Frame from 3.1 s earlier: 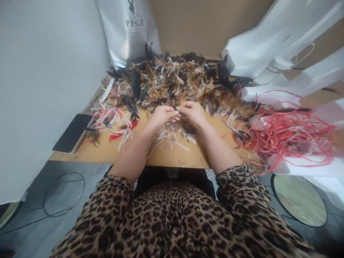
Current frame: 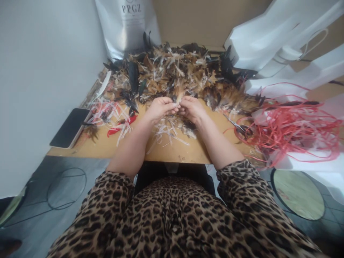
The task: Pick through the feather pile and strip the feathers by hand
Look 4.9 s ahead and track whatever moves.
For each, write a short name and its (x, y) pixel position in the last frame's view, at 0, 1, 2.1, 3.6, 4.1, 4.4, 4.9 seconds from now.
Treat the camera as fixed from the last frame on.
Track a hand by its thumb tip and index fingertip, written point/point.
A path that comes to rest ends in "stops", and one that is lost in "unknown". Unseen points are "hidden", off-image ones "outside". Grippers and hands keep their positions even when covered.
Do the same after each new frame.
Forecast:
small bunch of brown feathers: (179, 95) (177, 95) (166, 88) (176, 88) (178, 91) (178, 91) (169, 89)
left hand: (178, 104)/(175, 105) (179, 105)/(177, 108) (170, 96)/(168, 97) (177, 102)/(176, 103) (177, 102)/(176, 103) (178, 103)/(176, 106) (171, 97)/(169, 99)
right hand: (177, 99)/(181, 103) (176, 98)/(182, 103) (187, 91)/(189, 94) (179, 96)/(181, 100) (177, 97)/(181, 101) (177, 98)/(179, 101) (183, 104)/(181, 101)

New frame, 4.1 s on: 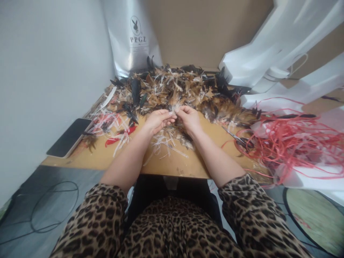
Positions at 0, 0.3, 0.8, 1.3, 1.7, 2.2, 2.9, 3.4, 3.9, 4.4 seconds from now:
small bunch of brown feathers: (175, 103) (176, 104) (167, 102) (167, 101) (174, 105) (171, 105) (175, 104) (176, 105) (164, 99) (164, 100)
left hand: (174, 113)/(174, 114) (176, 115)/(174, 117) (169, 109)/(167, 110) (169, 110)/(168, 111) (173, 115)/(175, 114) (170, 115)/(171, 112) (175, 115)/(174, 116) (176, 115)/(175, 117) (169, 108)/(168, 111) (168, 108)/(166, 111)
right hand: (175, 109)/(178, 112) (175, 109)/(177, 112) (181, 116)/(179, 113) (189, 101)/(189, 104) (180, 106)/(181, 108) (175, 112)/(176, 111) (174, 111)/(179, 114) (174, 110)/(180, 114) (179, 110)/(179, 109) (174, 122)/(174, 122)

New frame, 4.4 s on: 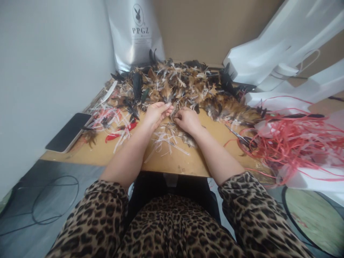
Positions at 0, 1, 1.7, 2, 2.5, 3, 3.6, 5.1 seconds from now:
small bunch of brown feathers: (167, 95) (176, 99) (173, 99) (176, 100) (178, 101) (168, 96) (176, 101) (179, 100)
left hand: (171, 103)/(169, 107) (175, 110)/(174, 111) (173, 108)/(173, 108) (176, 111)/(175, 111) (178, 114)/(177, 115) (172, 105)/(169, 108) (176, 112)/(177, 112) (177, 111)/(177, 112)
right hand: (176, 119)/(176, 119) (183, 108)/(185, 108) (180, 104)/(184, 108) (180, 104)/(184, 109) (178, 105)/(182, 110) (182, 125)/(180, 124) (186, 99)/(190, 104) (178, 104)/(182, 109)

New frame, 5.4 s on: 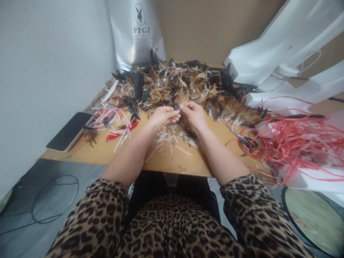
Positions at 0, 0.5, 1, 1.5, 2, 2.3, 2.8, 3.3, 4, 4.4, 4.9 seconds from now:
small bunch of brown feathers: (180, 100) (171, 96) (169, 95) (174, 97) (175, 98) (178, 99) (176, 97) (178, 98) (179, 99) (179, 99) (169, 95)
left hand: (180, 112)/(178, 114) (174, 105)/(171, 107) (172, 103)/(170, 106) (174, 107)/(174, 107) (174, 108)/(175, 107) (177, 110)/(179, 109) (174, 108)/(175, 107) (177, 109)/(178, 109) (177, 110)/(178, 110) (179, 110)/(178, 111) (171, 104)/(170, 106)
right hand: (179, 105)/(182, 109) (187, 113)/(188, 115) (169, 121)/(168, 122) (187, 102)/(185, 101) (185, 105)/(181, 104) (185, 106)/(181, 105) (187, 102)/(186, 101) (181, 104)/(182, 107) (180, 104)/(181, 106) (179, 105)/(180, 107) (181, 112)/(179, 111)

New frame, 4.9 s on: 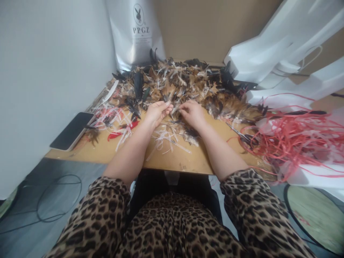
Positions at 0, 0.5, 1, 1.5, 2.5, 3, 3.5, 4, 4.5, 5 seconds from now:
small bunch of brown feathers: (168, 94) (167, 93) (172, 95) (177, 97) (168, 95) (169, 95) (173, 97) (179, 100) (175, 95) (176, 96)
left hand: (171, 102)/(169, 104) (169, 102)/(168, 104) (174, 104)/(172, 106) (177, 107)/(176, 108) (170, 103)/(169, 105) (171, 103)/(169, 105) (174, 106)/(173, 107) (176, 110)/(176, 110) (174, 106)/(174, 106) (175, 108)/(176, 107)
right hand: (181, 110)/(179, 110) (171, 116)/(175, 116) (181, 101)/(182, 105) (178, 103)/(178, 105) (183, 107)/(181, 108) (180, 113)/(179, 112) (182, 101)/(185, 104) (182, 101)/(185, 105) (181, 102)/(182, 103) (181, 103)/(180, 101)

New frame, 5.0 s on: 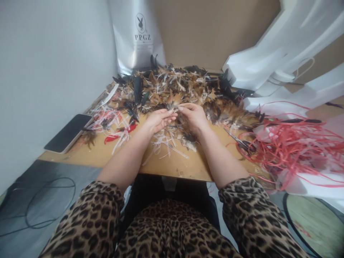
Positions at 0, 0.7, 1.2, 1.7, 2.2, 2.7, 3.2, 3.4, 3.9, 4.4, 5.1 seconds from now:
left hand: (173, 113)/(174, 112) (172, 110)/(170, 111) (175, 112)/(173, 113) (174, 112)/(174, 113) (174, 111)/(174, 113) (176, 113)/(174, 115) (175, 112)/(175, 113) (175, 114)/(175, 115) (179, 114)/(176, 116) (181, 117)/(178, 118) (173, 111)/(172, 111)
right hand: (179, 108)/(179, 106) (174, 109)/(177, 110) (176, 109)/(179, 111) (175, 111)/(175, 110) (178, 105)/(178, 110) (176, 108)/(180, 111) (179, 107)/(183, 110) (176, 108)/(180, 112) (175, 109)/(177, 112) (177, 111)/(179, 114) (173, 115)/(174, 108)

